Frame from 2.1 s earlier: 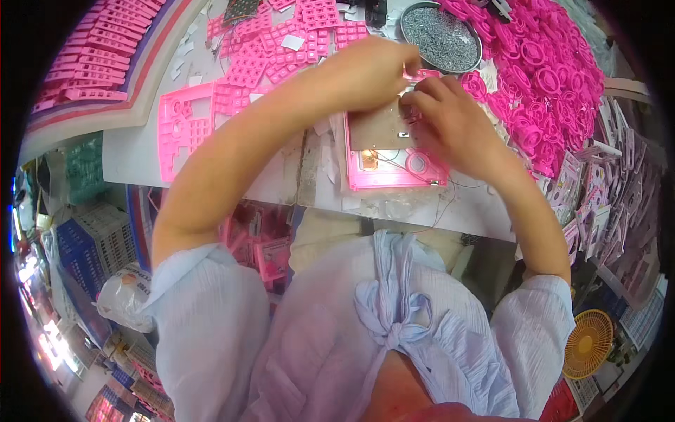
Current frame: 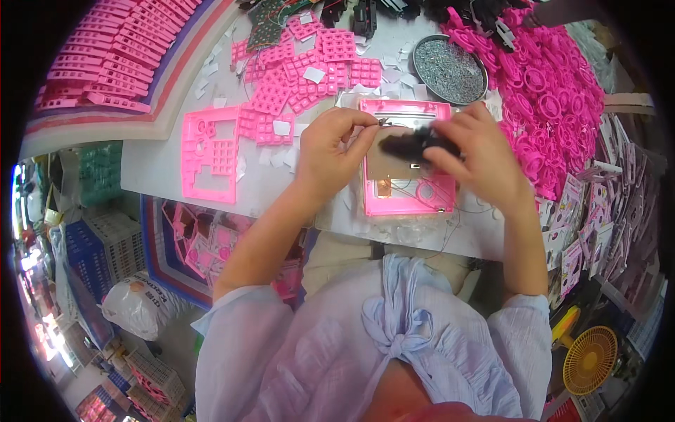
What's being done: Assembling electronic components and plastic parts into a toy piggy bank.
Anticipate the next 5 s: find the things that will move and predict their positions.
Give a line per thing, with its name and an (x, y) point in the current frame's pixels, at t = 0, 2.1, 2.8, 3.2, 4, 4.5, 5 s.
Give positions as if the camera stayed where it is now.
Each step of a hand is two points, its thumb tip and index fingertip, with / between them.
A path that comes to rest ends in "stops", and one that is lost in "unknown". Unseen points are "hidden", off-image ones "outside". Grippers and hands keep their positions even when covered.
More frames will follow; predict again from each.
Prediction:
black feeder mechanism: (418, 146) (405, 149) (405, 149) (405, 149) (406, 149) (406, 151) (409, 147)
gray electric screwdriver: (562, 13) (610, 86) (580, 80) (587, 107) (572, 176) (550, 142) (521, 96)
left hand: (371, 129)/(371, 122) (438, 70)/(430, 61) (439, 66)/(434, 64) (442, 112)/(438, 102) (398, 165)/(395, 141) (393, 170)/(388, 141) (393, 165)/(386, 134)
right hand: (430, 142)/(438, 121) (625, 92)/(620, 70) (559, 65)/(543, 39) (560, 97)/(549, 61) (500, 166)/(487, 120) (443, 128)/(445, 99) (396, 142)/(404, 71)

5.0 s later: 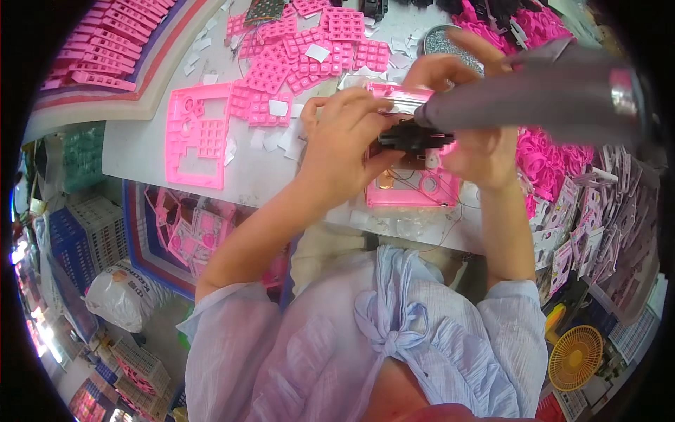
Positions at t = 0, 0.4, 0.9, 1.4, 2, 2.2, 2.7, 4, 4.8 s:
pink housing with circuit board: (412, 155) (412, 155) (412, 155) (416, 152) (441, 153) stops
black feeder mechanism: (409, 137) (413, 113) (415, 103) (407, 101) (415, 100) (415, 100) (415, 100) (430, 103) hidden
gray electric screwdriver: (533, 97) (580, 49) (580, 49) (580, 49) (578, 88) (587, 97) (602, 171) (539, 63) hidden
left hand: (394, 156)/(390, 123) (395, 151)/(382, 101) (397, 152)/(393, 102) (392, 142)/(392, 106) (455, 60)/(447, 56) (455, 58)/(446, 52) (429, 144)/(436, 136) (422, 112)/(423, 88) (311, 228)/(320, 199)
right hand: (410, 134)/(424, 58) (429, 106)/(425, 95) (435, 86)/(437, 76) (426, 134)/(420, 94) (595, 75)/(583, 26) (586, 91)/(576, 38) (603, 161)/(595, 124) (463, 49)/(475, 57) (489, 116)/(493, 111)

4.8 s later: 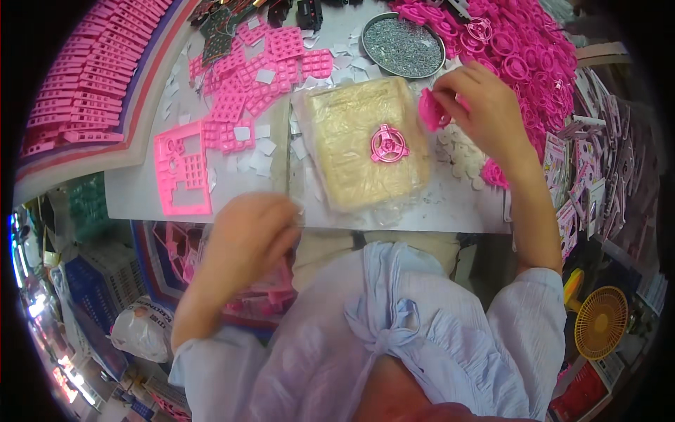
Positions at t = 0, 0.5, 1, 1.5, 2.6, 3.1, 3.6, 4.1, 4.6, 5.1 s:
pink housing with circuit board: (359, 140) (359, 140) (268, 269) (250, 276) (356, 171) (366, 173) (241, 154) (374, 146) (368, 132) (368, 132)
black feeder mechanism: hidden hidden hidden hidden (287, 196) (348, 112) (194, 115) (359, 100) stops
left hand: (288, 234)/(290, 206) (233, 259)/(231, 261) (278, 267)/(266, 266) (255, 273)/(255, 268) (306, 214)/(301, 169) (255, 230)/(297, 140) (236, 196)/(221, 169) (343, 184)/(315, 135) (365, 190)/(362, 132) (400, 200)/(415, 160)
right hand: (444, 92)/(445, 85) (486, 95)/(486, 89) (498, 81)/(496, 75) (507, 75)/(505, 65) (388, 246)/(391, 174) (392, 200)/(382, 152) (437, 110)/(429, 103) (409, 143)/(409, 107) (454, 122)/(451, 109) (445, 92)/(447, 87)

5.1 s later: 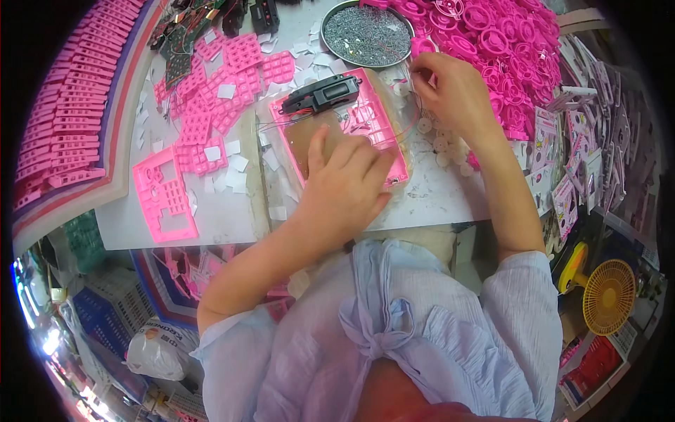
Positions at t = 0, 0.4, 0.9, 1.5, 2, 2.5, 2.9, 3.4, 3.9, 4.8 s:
pink housing with circuit board: (340, 129) (340, 129) (340, 129) (340, 129) (340, 129) (340, 129) (340, 129) (340, 129) (340, 129) (300, 148)
black feeder mechanism: (321, 95) (321, 95) (321, 95) (321, 95) (321, 95) (321, 95) (321, 95) (321, 95) (321, 95) (253, 106)
gray electric screwdriver: hidden hidden hidden hidden hidden (592, 27) (524, 16) (555, 146) (506, 100) (588, 34)
small white plastic disc: hidden hidden (377, 132) (358, 141) (360, 139) (365, 142) (365, 142) hidden hidden hidden
left hand: (383, 197)/(394, 154) (344, 183)/(353, 168) (365, 141)/(367, 151) (352, 182)/(359, 159) (350, 185)/(356, 160) (362, 37)/(357, 39) (370, 35)/(364, 35) (363, 166)/(365, 157) (356, 167)/(358, 139) (262, 132)/(245, 86)
right hand: (418, 76)/(419, 70) (409, 95)/(399, 83) (389, 139)/(383, 128) (372, 135)/(369, 126) (372, 136)/(369, 119) unknown

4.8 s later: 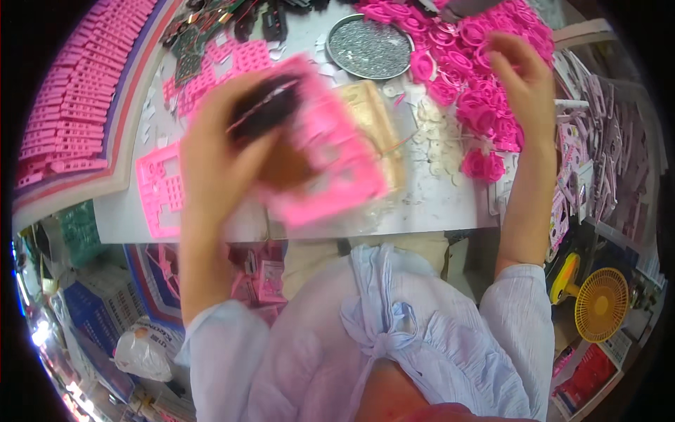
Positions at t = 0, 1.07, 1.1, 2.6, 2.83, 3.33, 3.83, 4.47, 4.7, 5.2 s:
pink dial wheel: hidden (369, 177) (373, 174) (363, 146) stops
empty pink housing frame: hidden hidden hidden outside hidden (235, 99) (363, 204) (306, 160) (331, 164) (376, 159)
Hello Kitty printed faceplate: hidden hidden hidden hidden hidden hidden hidden (518, 207) (515, 206) (494, 158)
left hand: (270, 131)/(257, 87) (370, 190)/(369, 177) (360, 185)/(356, 167) outside outside (253, 196)/(276, 172) (251, 119)/(304, 117) (264, 147)/(240, 114) (287, 146)/(257, 111) (349, 175)/(346, 132)
right hand: (486, 55)/(486, 33) (387, 168)/(390, 155) (385, 166)/(391, 155) (412, 184)/(411, 170) (409, 177)/(407, 164) (323, 113)/(317, 64) (444, 172)/(439, 127) (530, 201)/(544, 184) (508, 230)/(524, 204) (502, 213)/(503, 177)

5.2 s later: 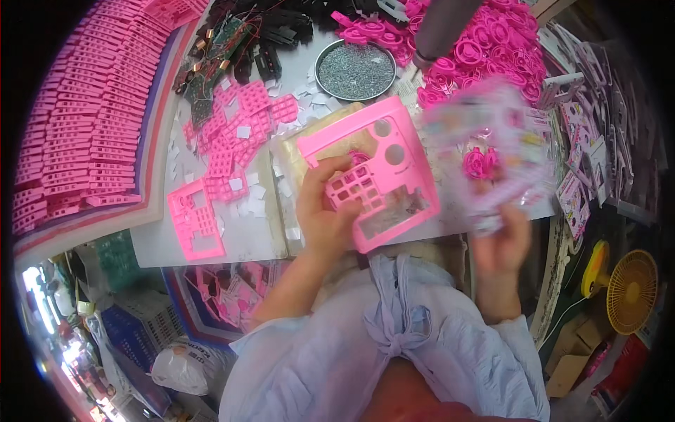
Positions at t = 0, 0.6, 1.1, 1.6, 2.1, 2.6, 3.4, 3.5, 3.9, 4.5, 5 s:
empty pink housing frame: (369, 174) (387, 140) (368, 146) (364, 158) (354, 171) (329, 169) (332, 155) (332, 157) (313, 147) (341, 168) (341, 166)
Hello Kitty printed faceplate: (488, 153) (340, 169) (332, 181) (339, 194) (342, 195) (330, 187) (331, 168) (333, 171) (320, 164) hidden hidden
left hand: (347, 192)/(337, 154) (291, 176)/(267, 146) (330, 202)/(262, 146) (327, 207)/(282, 153) (344, 216)/(288, 165) (267, 175)/(282, 167) (281, 188)/(305, 186) (282, 191)/(305, 185) (240, 168)/(249, 143) (308, 216)/(319, 188) (353, 221)/(353, 186)
right hand: (503, 207)/(502, 171) (400, 166)/(378, 144) (395, 151)/(367, 139) (386, 163)/(363, 154) (363, 207)/(349, 160) (381, 226)/(363, 173) (381, 185)/(370, 159) (381, 188)/(368, 163) (374, 170)/(360, 152) (378, 165)/(361, 132) (442, 164)/(444, 149)

